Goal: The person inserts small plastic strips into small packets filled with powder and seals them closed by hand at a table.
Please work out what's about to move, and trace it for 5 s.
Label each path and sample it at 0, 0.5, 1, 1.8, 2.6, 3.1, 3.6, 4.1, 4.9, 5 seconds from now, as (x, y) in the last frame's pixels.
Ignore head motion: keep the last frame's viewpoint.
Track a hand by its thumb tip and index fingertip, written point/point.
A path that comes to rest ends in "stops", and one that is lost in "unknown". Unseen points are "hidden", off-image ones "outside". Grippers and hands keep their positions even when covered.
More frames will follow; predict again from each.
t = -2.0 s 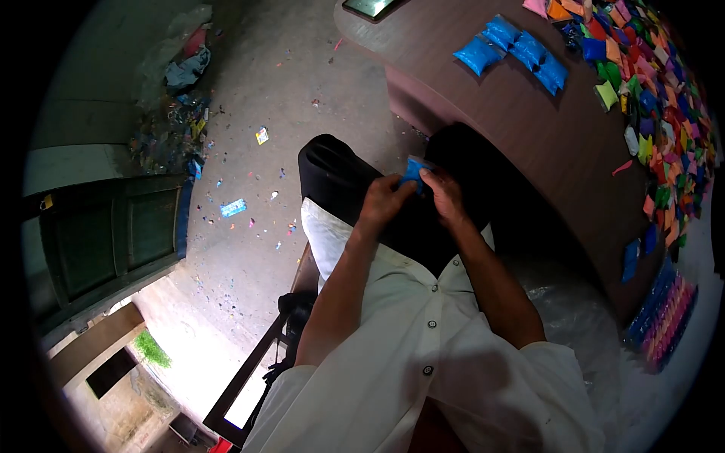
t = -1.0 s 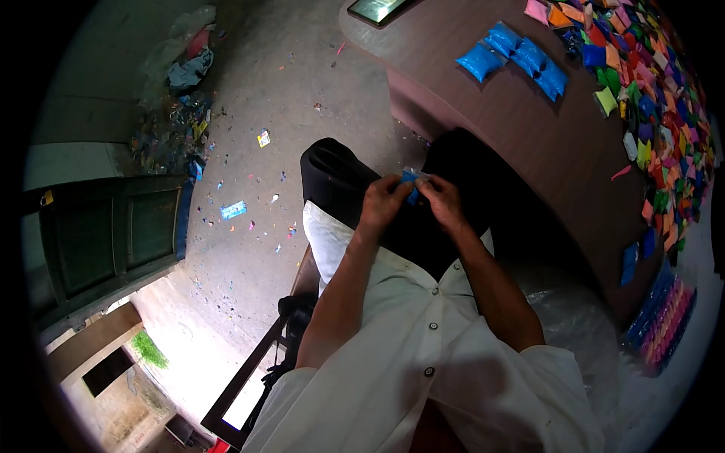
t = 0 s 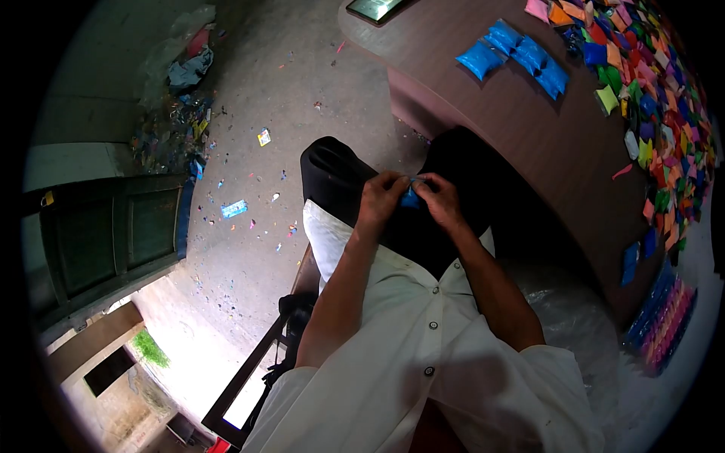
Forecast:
small blue powder packet: (410, 193) (410, 192) (411, 187) (416, 175) (410, 173) (411, 176) (411, 178) (413, 182) stops

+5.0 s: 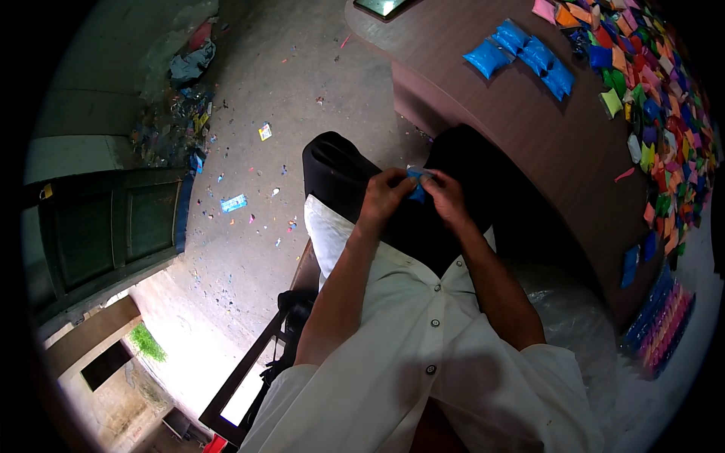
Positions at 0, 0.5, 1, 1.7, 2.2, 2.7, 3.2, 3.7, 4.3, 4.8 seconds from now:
left hand: (415, 181)/(412, 177) (408, 177)/(407, 176) (412, 177)/(408, 177) (405, 172)/(402, 168) (405, 172)/(400, 165) (406, 174)/(402, 169) (411, 176)/(406, 171) (402, 170)/(402, 170) (409, 174)/(403, 181) (408, 173)/(403, 177)
right hand: (421, 178)/(416, 175) (421, 177)/(417, 173) (418, 180)/(415, 177) (410, 186)/(409, 177) (410, 186)/(412, 176) (414, 186)/(414, 179) (416, 183)/(415, 177) (417, 182)/(416, 178) stops

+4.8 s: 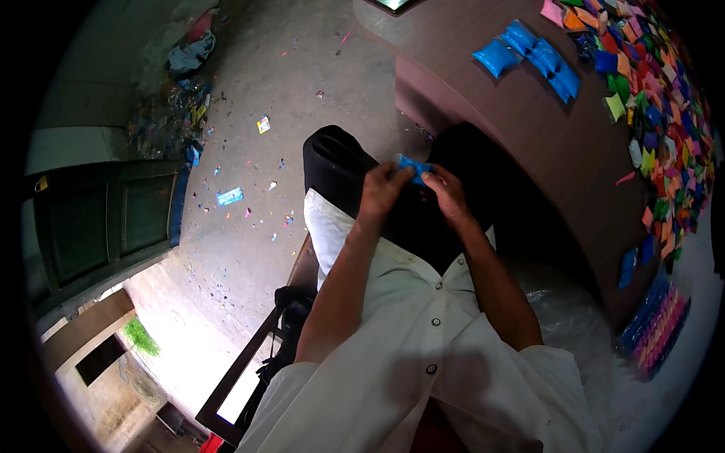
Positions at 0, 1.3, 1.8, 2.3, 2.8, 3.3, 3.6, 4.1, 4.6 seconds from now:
small blue powder packet: (415, 170) (419, 185) (421, 186) (431, 191) (442, 193) (439, 186) stops
left hand: (411, 169)/(406, 173) (410, 173)/(410, 171) (415, 182)/(414, 183) (420, 182)/(420, 186) (432, 186)/(432, 186) (440, 182)/(440, 179) (448, 189)/(444, 185) (436, 196)/(432, 194) (438, 194)/(432, 197)
right hand: (423, 175)/(417, 171) (423, 181)/(421, 177) (426, 180)/(423, 173) (434, 178)/(431, 172) (447, 182)/(443, 178) (448, 179)/(445, 172) (450, 180)/(447, 171) (446, 176)/(440, 173) (447, 176)/(440, 173)

